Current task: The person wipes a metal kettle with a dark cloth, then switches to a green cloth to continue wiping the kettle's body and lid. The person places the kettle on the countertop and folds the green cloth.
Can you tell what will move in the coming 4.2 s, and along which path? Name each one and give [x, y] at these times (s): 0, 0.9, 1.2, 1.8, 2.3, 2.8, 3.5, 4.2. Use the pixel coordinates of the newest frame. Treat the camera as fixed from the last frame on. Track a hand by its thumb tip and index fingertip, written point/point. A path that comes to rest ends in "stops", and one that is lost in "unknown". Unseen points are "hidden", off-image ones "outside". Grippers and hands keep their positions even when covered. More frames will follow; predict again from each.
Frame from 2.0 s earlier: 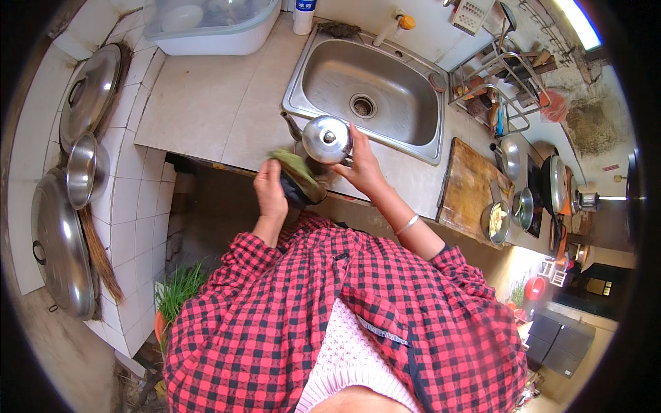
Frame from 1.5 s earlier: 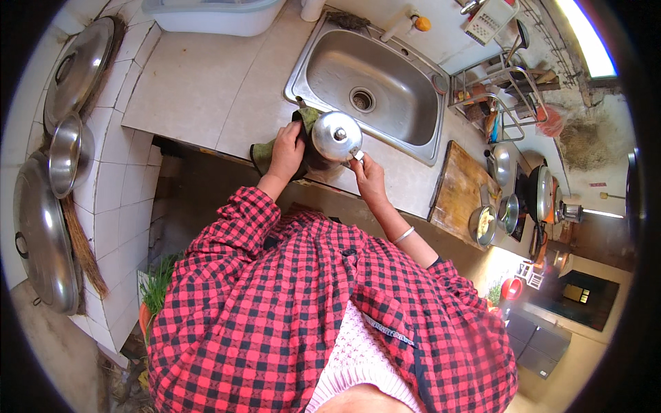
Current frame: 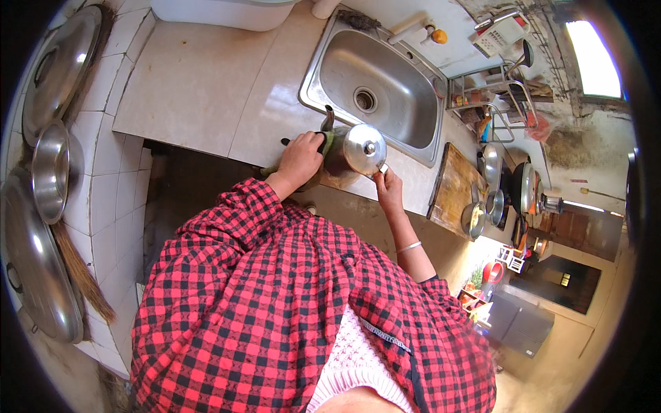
green and black cloth: [318, 151] [319, 152] [313, 161] [317, 147] [322, 121] [333, 106] [305, 130] [295, 149]
left hand: [315, 152]/[319, 142] [312, 156]/[315, 143] [305, 150]/[309, 140] [310, 143]/[316, 130] [336, 115]/[329, 95] [347, 102]/[332, 97] [275, 70]/[290, 70] [329, 137]/[330, 128]

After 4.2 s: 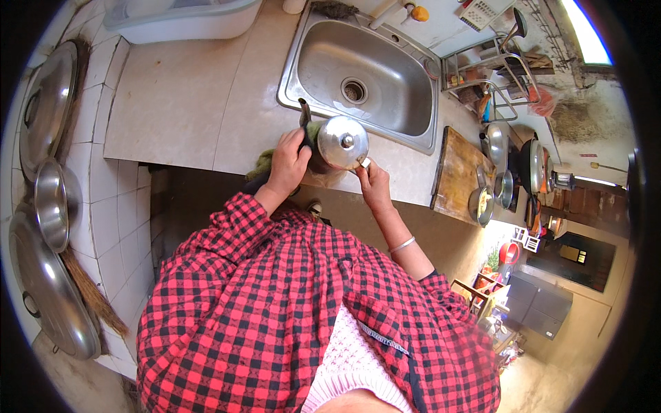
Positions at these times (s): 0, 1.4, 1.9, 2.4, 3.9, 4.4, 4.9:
small metal kettle: [337, 146] [355, 135] [502, 145] [529, 146] [507, 112] stops
green and black cloth: [271, 162] [276, 155] [263, 150] [279, 175] [354, 132] [459, 167] [446, 264]
left hand: [305, 144]/[305, 134] [268, 127]/[271, 127] [252, 123]/[256, 124] [267, 142]/[262, 146] [354, 82]/[344, 85] [489, 172]/[484, 162] [464, 235]/[465, 232]
right hand: [356, 165]/[359, 166] [369, 161]/[367, 175] [505, 169]/[498, 175] [529, 154]/[524, 156] [503, 115]/[502, 114] [429, 170]/[442, 158] [436, 277]/[441, 276]

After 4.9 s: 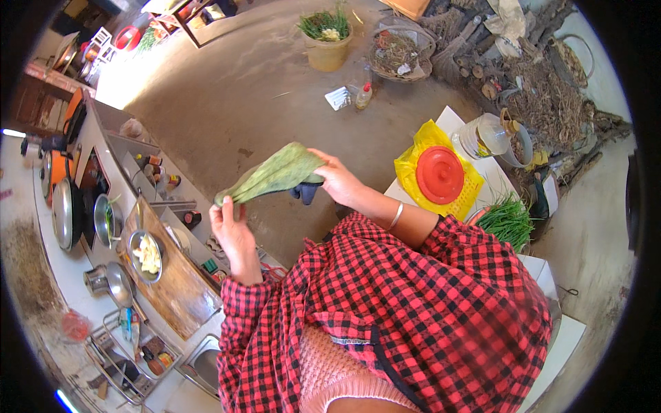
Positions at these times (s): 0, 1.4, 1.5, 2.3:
green and black cloth: [279, 173] [320, 101] [321, 103] [326, 108]
left hand: [225, 200]/[220, 203] [310, 93]/[318, 99] [312, 95]/[319, 100] [326, 107]/[329, 109]
right hand: [310, 170]/[297, 150] [330, 101]/[326, 104] [331, 104]/[330, 108] [343, 84]/[346, 87]

